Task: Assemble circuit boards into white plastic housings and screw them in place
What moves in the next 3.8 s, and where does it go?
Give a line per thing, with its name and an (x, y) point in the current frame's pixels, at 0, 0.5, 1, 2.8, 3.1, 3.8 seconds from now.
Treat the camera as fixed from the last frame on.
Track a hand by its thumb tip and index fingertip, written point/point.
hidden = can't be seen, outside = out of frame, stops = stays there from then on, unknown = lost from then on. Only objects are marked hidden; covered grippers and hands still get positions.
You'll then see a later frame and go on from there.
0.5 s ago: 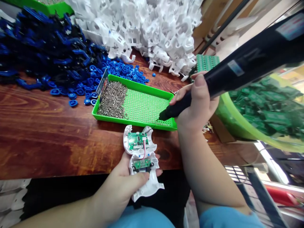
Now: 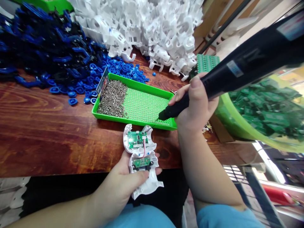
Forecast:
black electric screwdriver: (233, 72) hidden hidden hidden (234, 107) (248, 56)
left hand: (152, 168)/(148, 149) (152, 170)/(148, 148) (150, 174)/(149, 146) (149, 180)/(149, 150) (152, 176)/(149, 152) (155, 170)/(148, 151)

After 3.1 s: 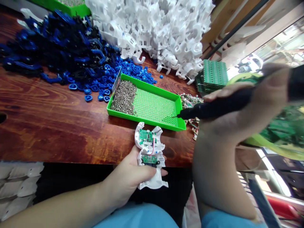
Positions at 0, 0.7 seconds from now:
black electric screwdriver: (244, 107) (256, 64)
left hand: (160, 170)/(156, 149) (162, 164)/(155, 148)

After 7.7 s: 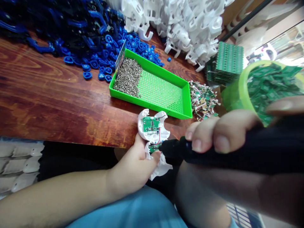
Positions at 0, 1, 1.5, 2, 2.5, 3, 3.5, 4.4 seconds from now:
white plastic housing with green circuit boards: (154, 143) (155, 142) (159, 144) (165, 144) (169, 164) (198, 200) (199, 204) (187, 185)
black electric screwdriver: (242, 149) hidden hidden (281, 137) outside stops
left hand: (162, 148)/(155, 124) (166, 151)/(160, 134) (167, 154)/(164, 134) (165, 158)/(167, 137) (176, 189)/(173, 149) (210, 227)/(216, 199) (203, 214)/(224, 219) outside/(194, 174)

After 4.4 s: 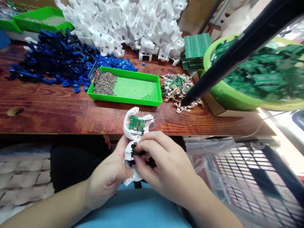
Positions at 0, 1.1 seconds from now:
white plastic housing with green circuit boards: (137, 143) (135, 136)
left hand: (134, 175)/(142, 134) (140, 162)/(138, 130)
right hand: (140, 155)/(138, 153) (144, 152)/(142, 147)

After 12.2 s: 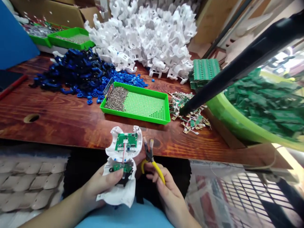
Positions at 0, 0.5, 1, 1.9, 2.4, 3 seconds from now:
white plastic housing with green circuit boards: (122, 164) (126, 160) (124, 158) (120, 156) stops
yellow-handled pliers: (151, 163) (155, 157) (173, 164) (150, 182) (150, 178) (149, 181)
left hand: (121, 170)/(136, 159) (129, 165)/(144, 154) (131, 165)/(130, 149) (126, 174)/(122, 143) (127, 171)/(122, 142) (124, 173)/(124, 146)
right hand: (160, 180)/(153, 182) (149, 179)/(142, 177) (158, 176)/(160, 163) (149, 195)/(152, 168) (150, 192)/(151, 164) (150, 187)/(148, 171)

